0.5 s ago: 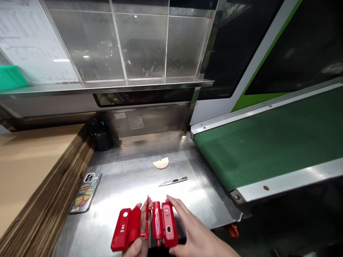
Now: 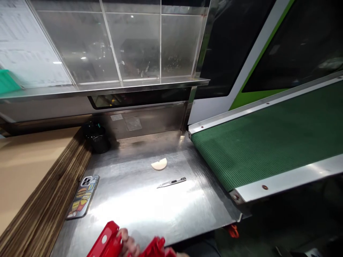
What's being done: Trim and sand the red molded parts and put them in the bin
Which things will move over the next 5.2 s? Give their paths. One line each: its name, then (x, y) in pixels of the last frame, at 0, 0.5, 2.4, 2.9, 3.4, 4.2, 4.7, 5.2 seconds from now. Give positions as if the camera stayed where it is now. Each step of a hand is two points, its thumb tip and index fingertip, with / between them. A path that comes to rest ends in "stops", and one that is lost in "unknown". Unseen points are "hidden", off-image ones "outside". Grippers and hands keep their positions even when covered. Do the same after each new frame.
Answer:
red molded plastic part: (103, 236) (80, 239) hidden hidden outside outside outside outside
red molded plastic part: (163, 225) (164, 223) (168, 206) stops
slim metal utility knife: (173, 183) (173, 183) (173, 183) (173, 183) (173, 183) hidden hidden outside
thin red plastic sprue: (124, 230) (102, 235) hidden hidden hidden hidden hidden hidden

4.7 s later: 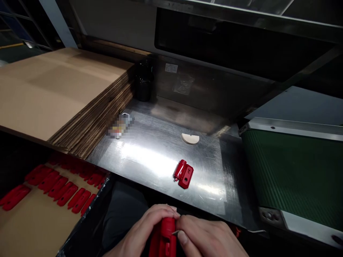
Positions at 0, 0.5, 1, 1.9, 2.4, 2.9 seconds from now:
red molded plastic part: (163, 238) (161, 239) (161, 245) (158, 245) (165, 217) (154, 210)
slim metal utility knife: hidden (173, 229) (174, 236) (186, 222) (189, 245) (181, 246)
left hand: outside/(173, 217) outside/(173, 216) outside/(176, 221) outside/(169, 211) outside/(157, 195) (163, 241)/(149, 183)

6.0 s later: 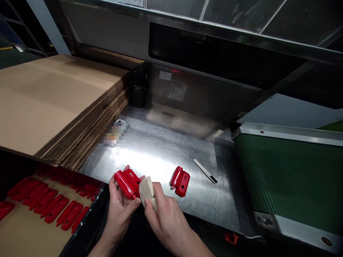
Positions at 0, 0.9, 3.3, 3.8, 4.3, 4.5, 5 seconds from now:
red molded plastic part: (128, 183) (127, 184) (3, 243) (9, 220) stops
red molded plastic part: (180, 181) (180, 181) (180, 181) (180, 181) (179, 181) (178, 185) (151, 201)
beige half-round sanding pad: (147, 192) (146, 190) (161, 153) stops
left hand: (139, 193)/(122, 170) (136, 193)/(120, 170) outside unknown

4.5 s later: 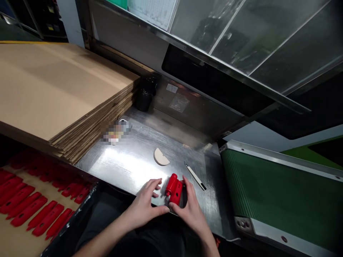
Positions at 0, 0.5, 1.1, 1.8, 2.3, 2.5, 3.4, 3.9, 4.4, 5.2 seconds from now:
red molded plastic part: (174, 189) (153, 202) (156, 231) (161, 236) (159, 241) (160, 242) (158, 215) (139, 194) (135, 187) (133, 184)
slim metal utility knife: (195, 176) (195, 176) (190, 194) (173, 214) (172, 219) (173, 221) (188, 182) (193, 181) stops
beige half-round sanding pad: (160, 157) (160, 157) (160, 157) (160, 157) (160, 157) (160, 157) (160, 157) (158, 155) (163, 178) (151, 187)
left hand: (168, 209)/(165, 182) (159, 211)/(154, 178) outside/(164, 200) outside/(168, 202) outside/(169, 206) outside/(171, 209) (167, 247)/(156, 189) (137, 202)/(139, 178) (138, 193)/(132, 173) (145, 191)/(130, 172)
right hand: (172, 201)/(182, 177) (173, 190)/(175, 176) (190, 192)/(184, 193) (173, 213)/(171, 222) (171, 219)/(171, 231) (173, 220)/(172, 231) (187, 183)/(182, 182) (161, 158)/(162, 153) (161, 179)/(162, 171) (150, 191)/(150, 183)

